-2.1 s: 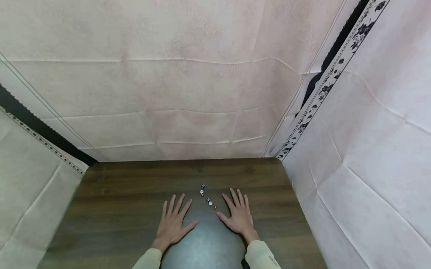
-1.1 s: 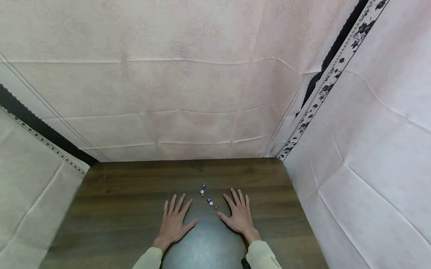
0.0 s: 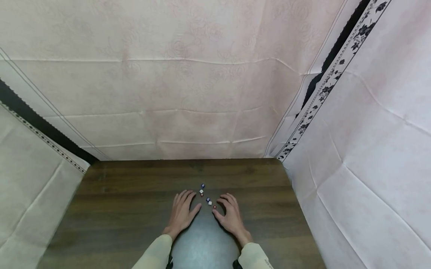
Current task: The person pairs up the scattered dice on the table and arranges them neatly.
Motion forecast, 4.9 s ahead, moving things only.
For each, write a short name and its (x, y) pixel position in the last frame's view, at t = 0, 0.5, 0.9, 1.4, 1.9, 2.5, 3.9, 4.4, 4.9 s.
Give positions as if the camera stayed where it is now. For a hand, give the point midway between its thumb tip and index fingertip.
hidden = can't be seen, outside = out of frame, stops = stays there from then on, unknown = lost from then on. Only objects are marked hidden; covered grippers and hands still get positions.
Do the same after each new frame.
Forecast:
small red die: (215, 207) (215, 207) (215, 207) (214, 206) (216, 206) (210, 217) stops
small red die: (202, 195) (202, 195) (202, 195) (202, 194) (202, 195) (202, 195) (199, 197) (199, 209) (201, 222)
left hand: (197, 199) (199, 198) (201, 196) (201, 196) (201, 196) (201, 196) (198, 199) (198, 211) (200, 223)
right hand: (213, 206) (213, 207) (213, 207) (213, 208) (214, 208) (208, 219) stops

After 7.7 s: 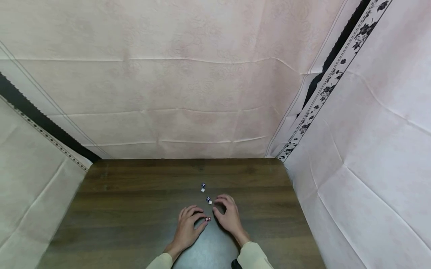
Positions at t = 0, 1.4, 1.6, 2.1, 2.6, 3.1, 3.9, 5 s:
left hand: (206, 220) (206, 220) (206, 220) (206, 221) (206, 221) (206, 220) (204, 219) (201, 192)

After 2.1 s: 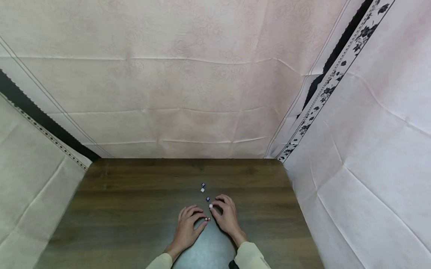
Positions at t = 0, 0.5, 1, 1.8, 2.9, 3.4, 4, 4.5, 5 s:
white die: (203, 190) (203, 190) (203, 190) (203, 190) (203, 190) (202, 190) (202, 191) (200, 197) (202, 208)
left hand: (206, 220) (206, 220) (206, 220) (204, 219) (201, 191) (201, 191) (201, 192) (200, 199) (202, 210)

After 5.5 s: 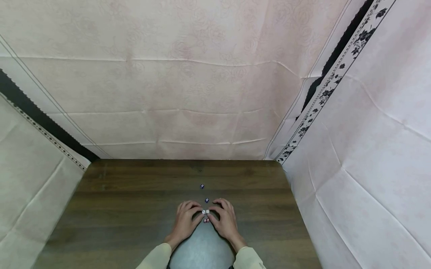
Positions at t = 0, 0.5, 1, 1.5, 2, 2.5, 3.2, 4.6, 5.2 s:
right hand: (206, 212) (206, 212) (206, 212) (207, 212) (210, 203) (206, 200) (206, 201) stops

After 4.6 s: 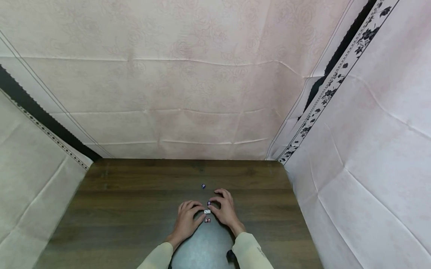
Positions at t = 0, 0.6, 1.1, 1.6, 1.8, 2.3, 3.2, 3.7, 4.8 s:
dark blue die: (203, 186) (203, 186) (203, 186) (203, 186) (204, 185) (203, 187) (202, 199) (206, 203) (206, 203)
left hand: (204, 213) (200, 211) (198, 192) (201, 185) (202, 185) (203, 188) (202, 201) (204, 204) (204, 204)

